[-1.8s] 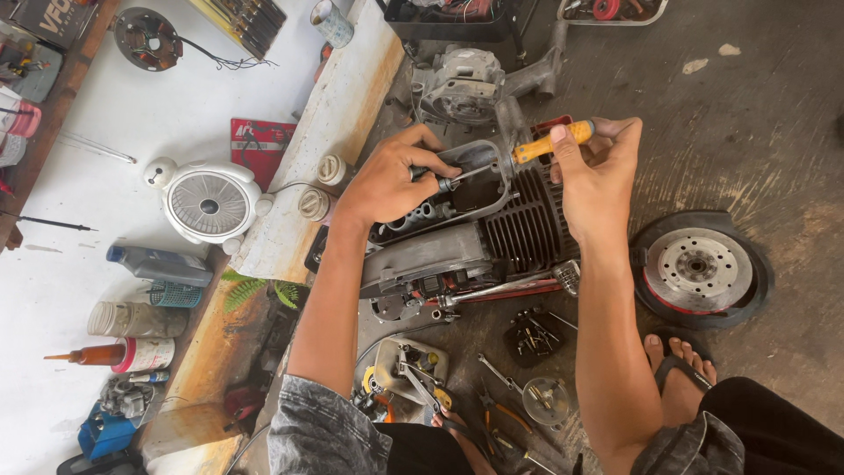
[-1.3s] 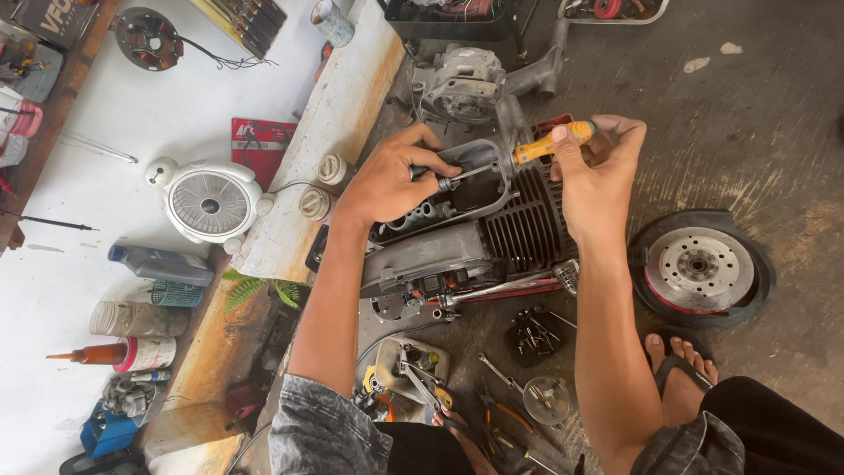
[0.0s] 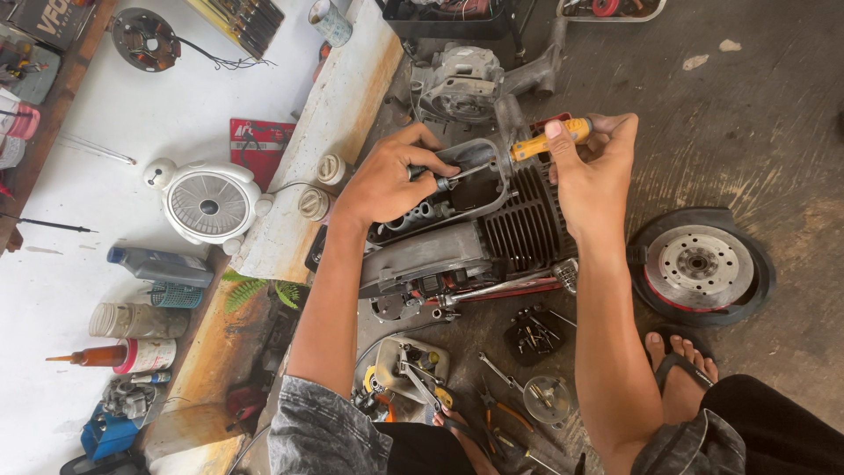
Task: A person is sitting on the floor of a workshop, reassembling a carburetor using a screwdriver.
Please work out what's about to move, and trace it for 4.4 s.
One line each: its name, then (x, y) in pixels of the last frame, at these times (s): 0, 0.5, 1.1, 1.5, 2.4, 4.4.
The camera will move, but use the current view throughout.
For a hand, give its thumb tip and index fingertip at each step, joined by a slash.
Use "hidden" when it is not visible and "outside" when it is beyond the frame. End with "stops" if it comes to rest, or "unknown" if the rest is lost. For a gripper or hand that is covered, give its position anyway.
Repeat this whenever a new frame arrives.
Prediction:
yellow-handled screwdriver: (530, 146) (530, 146) (530, 147) (531, 148) (524, 156) (582, 242)
right hand: (561, 124)/(587, 124) (564, 125)/(589, 117) (563, 127)/(590, 124) (557, 125)/(564, 119) (543, 115)/(562, 151) (598, 239)/(592, 242)

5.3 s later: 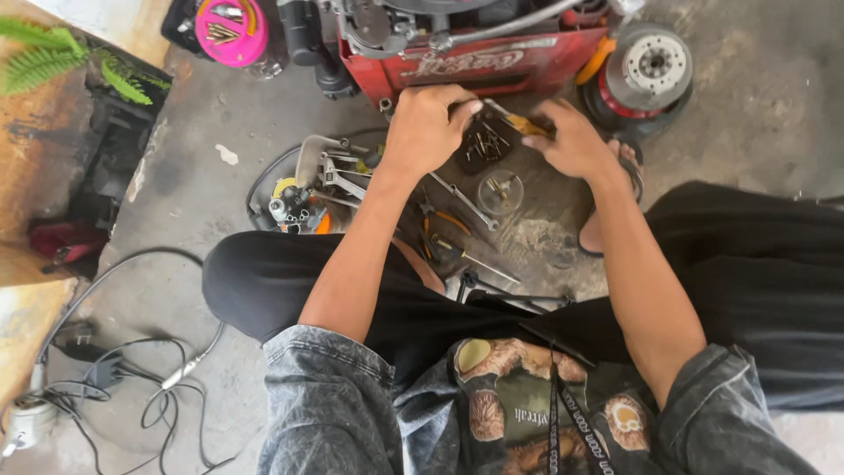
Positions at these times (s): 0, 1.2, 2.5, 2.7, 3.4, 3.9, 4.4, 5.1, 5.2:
yellow-handled screwdriver: (520, 121) (513, 155) hidden hidden (509, 155) stops
grey metal carburetor: (298, 212) (298, 212) (298, 212) (298, 212) (298, 212) (304, 211) (307, 201) (447, 129) (450, 135)
left hand: (475, 98)/(476, 103) (448, 111)/(448, 112) (361, 110)/(433, 83) (307, 92)/(372, 65) outside/(54, 166) outside/(26, 200) outside/(58, 178) (340, 144)/(341, 145) (368, 146)/(377, 143)
right hand: (525, 138)/(533, 116) (517, 172)/(527, 163) (436, 135)/(412, 95) (468, 99)/(453, 83) (330, 223)/(297, 168) (297, 233)/(255, 198) (299, 231)/(266, 191) (429, 177)/(435, 98) (435, 183)/(447, 105)

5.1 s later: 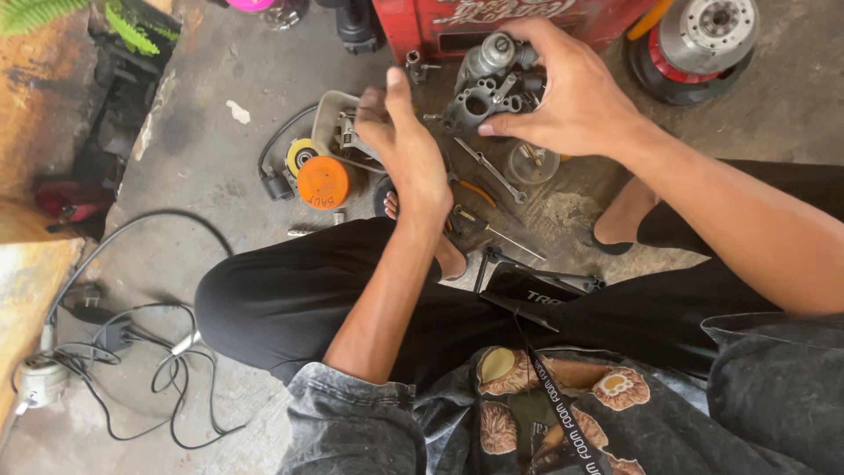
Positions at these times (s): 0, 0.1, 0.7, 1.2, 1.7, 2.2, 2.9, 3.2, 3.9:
grey metal carburetor: (496, 84) (501, 90) (511, 131) (479, 140) (478, 138) (485, 141) (521, 168) (526, 176) (525, 177)
small metal screw: hidden hidden hidden hidden hidden hidden (566, 132) (532, 144) (519, 151)
left hand: (389, 83)/(382, 93) (420, 88)/(423, 92) (467, 110)/(470, 104) (431, 125)/(442, 121) (423, 116)/(441, 110) (429, 120)/(449, 111) (481, 123)/(520, 126) (495, 128)/(526, 132) (508, 133)/(527, 133)
right hand: (483, 131)/(499, 36) (491, 138)/(513, 43) (521, 172)/(530, 81) (543, 167)/(546, 161) (535, 170)/(538, 164) (532, 169)/(539, 164) (576, 135)/(584, 120) (542, 145)/(545, 136) (522, 153)/(523, 146)

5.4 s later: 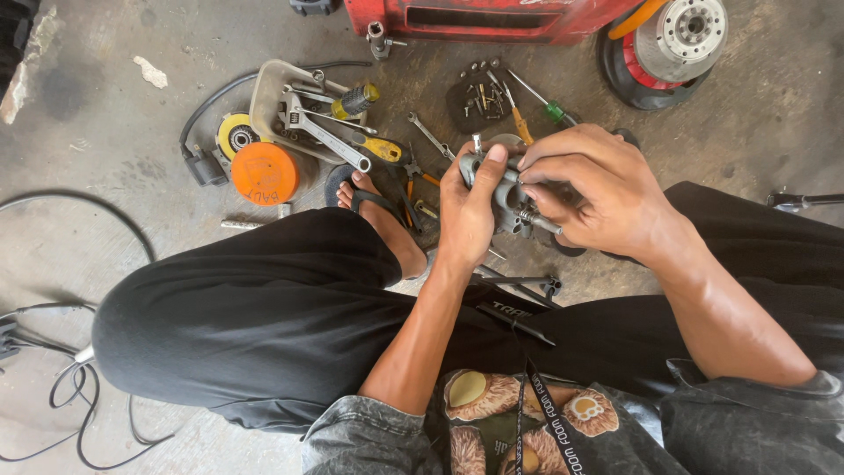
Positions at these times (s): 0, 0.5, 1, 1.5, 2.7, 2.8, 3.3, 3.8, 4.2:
grey metal carburetor: (509, 194) (509, 194) (509, 193) (509, 191) (506, 188) (506, 187) (516, 185) (294, 124) (52, 90)
small metal screw: (513, 175) (513, 175) (513, 175) (511, 172) (510, 169) (510, 168) (541, 151) (450, 109) (462, 58)
left hand: (499, 151)/(514, 150) (499, 151)/(513, 151) (500, 150)/(515, 154) (500, 150)/(513, 150) (496, 148)/(508, 152) (497, 148)/(507, 152) (487, 141)/(506, 143) (198, 99)/(273, 70) outside/(11, 47)
right hand: (529, 183)/(528, 177) (526, 181)/(527, 176) (524, 180)/(529, 174) (523, 179)/(524, 170) (522, 174)/(524, 167) (522, 174)/(525, 166) (547, 154)/(554, 146) (459, 117)/(463, 107) (472, 64)/(474, 54)

